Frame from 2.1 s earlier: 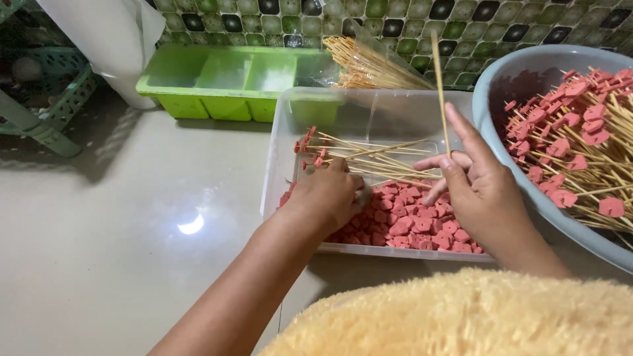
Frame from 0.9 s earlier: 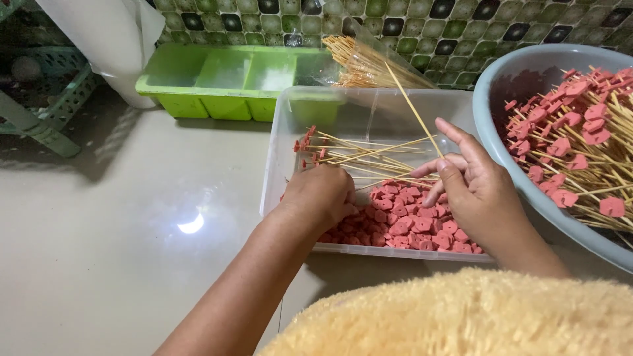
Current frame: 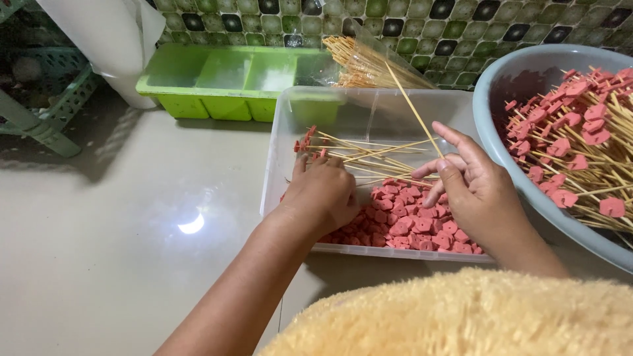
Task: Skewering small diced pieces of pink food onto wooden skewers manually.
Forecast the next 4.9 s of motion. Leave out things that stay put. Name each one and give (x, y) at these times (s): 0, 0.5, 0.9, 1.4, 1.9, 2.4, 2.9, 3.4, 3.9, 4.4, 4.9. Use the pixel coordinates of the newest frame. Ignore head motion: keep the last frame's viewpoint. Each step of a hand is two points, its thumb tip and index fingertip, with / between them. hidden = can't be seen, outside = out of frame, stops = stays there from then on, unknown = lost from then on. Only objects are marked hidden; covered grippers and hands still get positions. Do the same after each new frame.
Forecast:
wooden skewer: (416, 116) (371, 149) (375, 148) (372, 149) (372, 151) (372, 153) (371, 158) hidden hidden hidden hidden
small pink food piece: hidden (333, 139) (332, 127) (328, 127) (326, 129) (327, 133) (328, 136) hidden hidden hidden hidden
left hand: (354, 198)/(342, 201) (339, 132)/(342, 134) (326, 119)/(332, 123) (321, 117)/(327, 124) (319, 118)/(325, 125) (322, 123)/(327, 128) (330, 143)/(332, 131) (341, 131)/(330, 120) (326, 75)/(326, 90) (330, 65)/(332, 64) (286, 39)/(281, 49)
right hand: (442, 160)/(432, 124) (414, 185)/(395, 158) (415, 184)/(398, 157) (414, 185)/(394, 160) (413, 186)/(393, 161) (413, 188)/(393, 163) (414, 190)/(394, 167) (426, 166)/(420, 137) (424, 169)/(413, 143) (423, 170)/(415, 139) (417, 170)/(419, 129)

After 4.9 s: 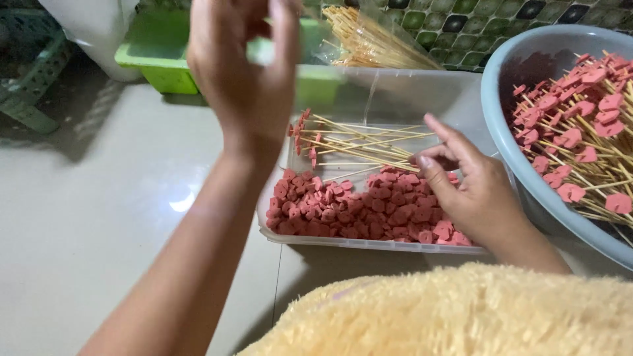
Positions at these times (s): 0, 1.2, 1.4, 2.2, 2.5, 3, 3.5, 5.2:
wooden skewer: hidden (441, 163) (443, 163) (417, 110) (365, 170) (361, 203) stops
bunch of skewers with pink pieces: (356, 144) (356, 144) (356, 144) (363, 144) (364, 128) (405, 92) (419, 36) outside
left hand: (284, 5)/(278, 18) (350, 208)/(357, 209) (368, 201)/(353, 194) (320, 162)/(347, 121) (330, 150)/(329, 158) (363, 84)/(361, 91) (391, 63)/(393, 64) (585, 50)/(565, 37)
right hand: (423, 160)/(427, 115) (432, 158)/(425, 160) (432, 159)/(426, 158) (444, 156)/(446, 118) (415, 183)/(400, 177) (423, 144)/(437, 64) (447, 89)/(461, 88) (611, 97)/outside

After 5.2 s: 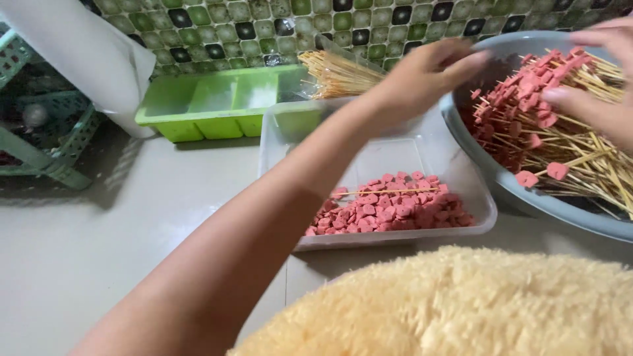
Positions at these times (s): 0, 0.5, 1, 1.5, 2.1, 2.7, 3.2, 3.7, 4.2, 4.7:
wooden skewer: (381, 192) (381, 192) (381, 192) (381, 192) (381, 192) (360, 186) (356, 190) (359, 187) (347, 99) (360, 137)
wooden skewer: hidden hidden hidden (381, 152) (370, 125) (353, 127) (355, 127) (353, 128) (381, 114) (345, 125)
left hand: (483, 63)/(480, 53) (294, 79)/(303, 76) (285, 57)/(291, 51) (383, 208)/(376, 221) (332, 200)/(336, 193) (332, 190)/(333, 169) (339, 195)/(343, 173) (333, 187)/(339, 185) (298, 124)/(307, 119) (331, 128)/(331, 110)
right hand: (523, 92)/(541, 41) (350, 193)/(345, 189) (362, 179)/(355, 180) (371, 147)/(361, 127) (386, 152)/(368, 133) (380, 155)/(361, 147) (381, 155)/(362, 147) (380, 157)/(360, 148) (395, 142)/(378, 140) (378, 155)/(365, 139)

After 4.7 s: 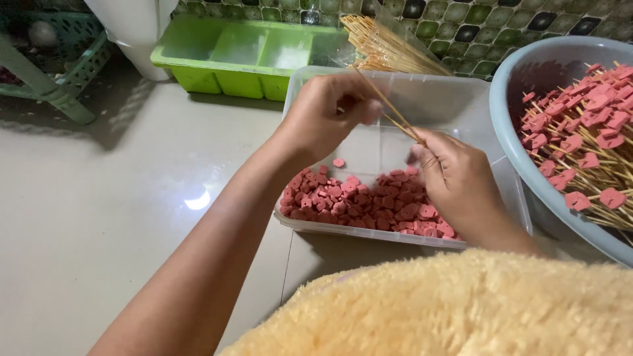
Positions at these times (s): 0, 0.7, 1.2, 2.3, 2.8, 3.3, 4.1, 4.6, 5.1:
wooden skewer: (396, 124) (433, 84) (396, 112) (384, 133) (385, 132) (385, 134) (384, 140) (378, 126) (371, 129)
wooden skewer: (391, 107) (455, 64) (408, 102) (388, 116) (388, 114) (389, 118) (390, 117) (405, 100) (404, 111)
small pink food piece: hidden hidden hidden (342, 108) (343, 100) (346, 105) hidden hidden (312, 126)
left hand: (377, 108)/(381, 86) (359, 199)/(361, 183) (364, 175)/(368, 168) (335, 108)/(339, 94) (339, 102)/(337, 82) (338, 109)/(316, 51) (350, 129)/(354, 118) (349, 131)/(344, 95) (360, 203)/(361, 188)
right hand: (421, 148)/(409, 127) (455, 130)/(458, 124) (427, 145)/(422, 139) (418, 156)/(407, 154) (419, 156)/(409, 152) (419, 158)/(409, 155) (419, 157)/(408, 155) (443, 131)/(421, 130) (429, 143)/(409, 141)

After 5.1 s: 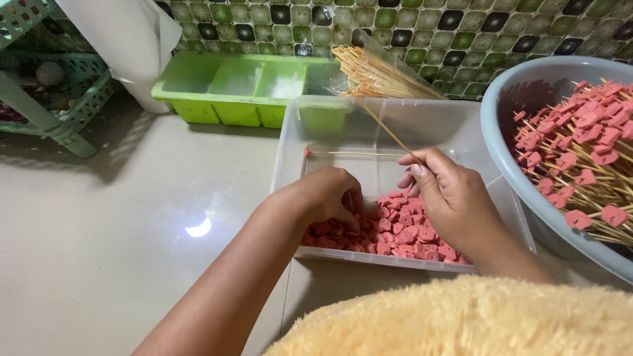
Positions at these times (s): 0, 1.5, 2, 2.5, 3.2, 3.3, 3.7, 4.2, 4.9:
wooden skewer: (394, 136) (371, 145) (368, 144) (370, 152) (375, 161) (374, 172) (367, 180) (358, 191) (373, 201)
small pink food piece: hidden (329, 117) (321, 109) (319, 112) (328, 131) (325, 139) (314, 167) (302, 201) (302, 201)
left hand: (357, 229)/(358, 213) (331, 120)/(318, 93) (320, 108)/(305, 90) (321, 114)/(309, 93) (322, 149)/(332, 122) (334, 163)/(343, 141) (335, 191)/(334, 189) (354, 133)/(358, 132) (342, 73)/(346, 80)
right hand: (421, 166)/(401, 165) (415, 180)/(394, 157) (409, 180)/(390, 158) (408, 182)/(388, 162) (411, 191)/(391, 175) (410, 189)/(392, 173) (400, 182)/(395, 163) (393, 194)/(383, 189) (385, 207)/(377, 206)

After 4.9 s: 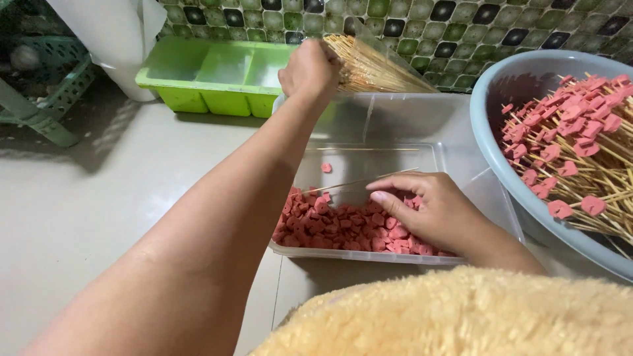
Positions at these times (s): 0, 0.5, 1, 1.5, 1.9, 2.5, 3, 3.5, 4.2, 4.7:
wooden skewer: hidden (346, 60) (375, 99) (411, 147) (394, 174) (382, 186) (384, 177) (377, 175) stops
left hand: (333, 62)/(337, 69) (311, 24)/(307, 30) (339, 125)/(360, 133) (374, 172)/(366, 160) (363, 226)/(374, 223) (363, 216)/(365, 214) (334, 149)/(340, 153) (330, 148)/(330, 153) (334, 155)/(337, 157) (337, 161)/(340, 160)
right hand: (375, 197)/(368, 195) (341, 253)/(362, 243) (397, 194)/(414, 138) (425, 181)/(422, 184) (417, 208)/(410, 181) (419, 207)/(404, 200) (416, 203)/(398, 188) stops

